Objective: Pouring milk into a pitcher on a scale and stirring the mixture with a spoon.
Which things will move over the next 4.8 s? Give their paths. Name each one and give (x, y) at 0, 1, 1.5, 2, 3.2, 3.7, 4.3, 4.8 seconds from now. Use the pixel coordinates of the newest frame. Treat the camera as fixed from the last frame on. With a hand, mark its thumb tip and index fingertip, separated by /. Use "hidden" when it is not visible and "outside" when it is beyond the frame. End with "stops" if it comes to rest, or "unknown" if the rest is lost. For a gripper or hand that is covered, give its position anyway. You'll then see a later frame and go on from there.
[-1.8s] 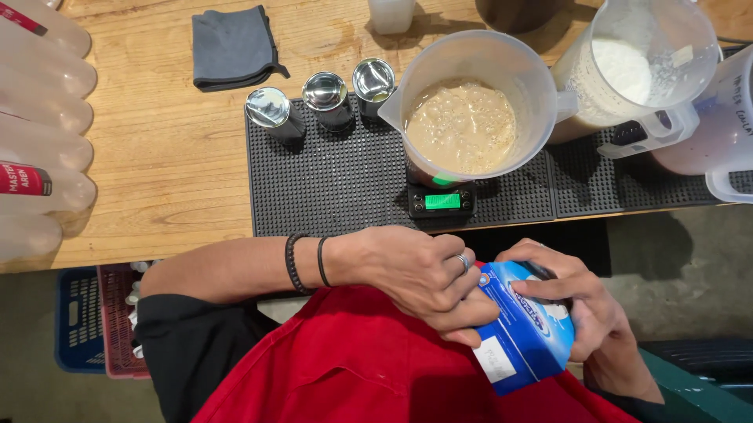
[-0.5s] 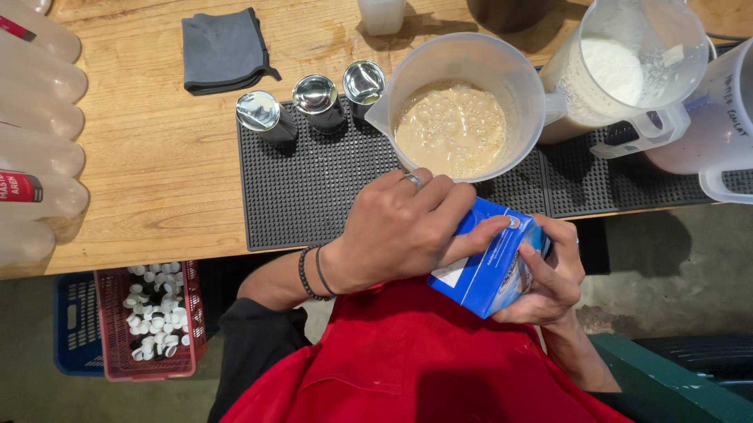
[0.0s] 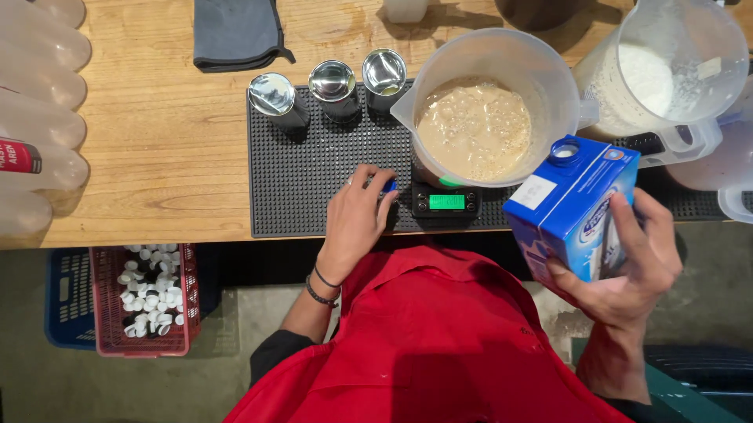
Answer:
blue Frisian Flag milk carton: (574, 217) (635, 181) (644, 174) (638, 176) (622, 173) (598, 164) (582, 159) (590, 164)
small blue screw cap: (389, 184) (372, 189) hidden hidden hidden hidden hidden hidden
left hand: (395, 192)/(393, 177) (398, 172)/(386, 159) (409, 182)/(399, 170) (411, 184)/(401, 171) (409, 190)/(399, 177) (404, 189)/(394, 177) stops
right hand: (552, 262)/(622, 196) (614, 219)/(628, 131) (697, 169)/(627, 179) (662, 162)/(629, 153) (647, 224)/(625, 128) (619, 218)/(589, 121) (583, 205)/(563, 125) (604, 211)/(573, 127)

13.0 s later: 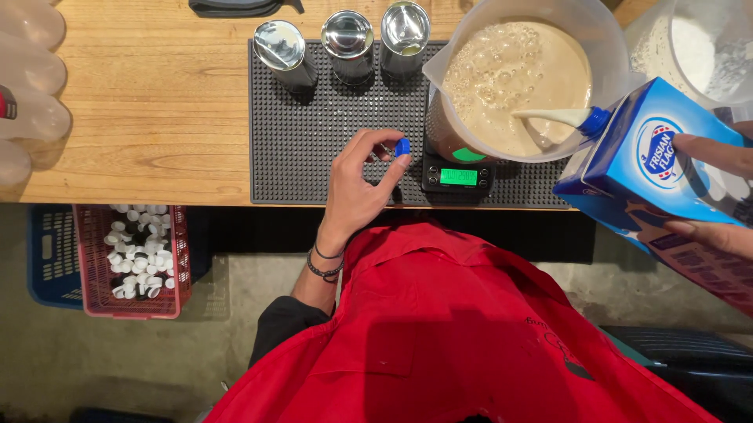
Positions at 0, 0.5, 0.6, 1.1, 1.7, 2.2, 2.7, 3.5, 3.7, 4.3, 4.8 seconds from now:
blue Frisian Flag milk carton: hidden hidden hidden (567, 214) (529, 248) (599, 317) (743, 354) outside outside outside hidden
small blue screw cap: (401, 147) (401, 148) (402, 147) (469, 182) hidden hidden (693, 336) outside outside hidden hidden
left hand: (408, 155)/(402, 135) (409, 156)/(404, 135) (412, 156)/(405, 134) (475, 199)/(469, 167) (498, 217)/(501, 189) (544, 301)/(582, 280) (673, 310)/(717, 344) (721, 228)/(730, 212) (752, 245)/outside (649, 220)/(659, 199) (443, 169)/(440, 160)

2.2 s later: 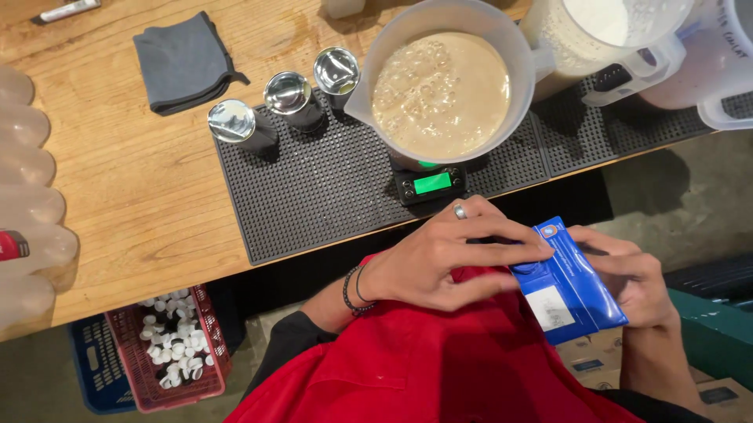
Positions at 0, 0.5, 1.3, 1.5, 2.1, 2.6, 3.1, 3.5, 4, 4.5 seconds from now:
blue Frisian Flag milk carton: (567, 286) (728, 280) outside outside outside hidden hidden hidden hidden hidden
small blue screw cap: hidden (675, 276) outside outside hidden hidden hidden hidden hidden hidden
clear pitcher of beige mixture: (444, 86) (444, 86) (444, 86) (444, 86) (444, 86) (444, 86) (437, 88) (441, 86) (325, 131) (220, 177)
left hand: (519, 284)/(546, 254) (648, 256)/(701, 278) (689, 158)/(693, 140) (727, 165)/(731, 147) (619, 171)/(621, 148) (400, 186)/(395, 179) (408, 170)/(355, 85) (412, 163)/(360, 71) (313, 203)/(242, 130) (208, 246)/(150, 172)
right hand: (583, 316)/(578, 259) (671, 301)/(657, 264) outside outside (603, 170)/(620, 146) (528, 143)/(531, 90) (538, 61)/(464, 32) (521, 46)/(461, 29) (391, 77)/(380, 95) (265, 129)/(241, 116)

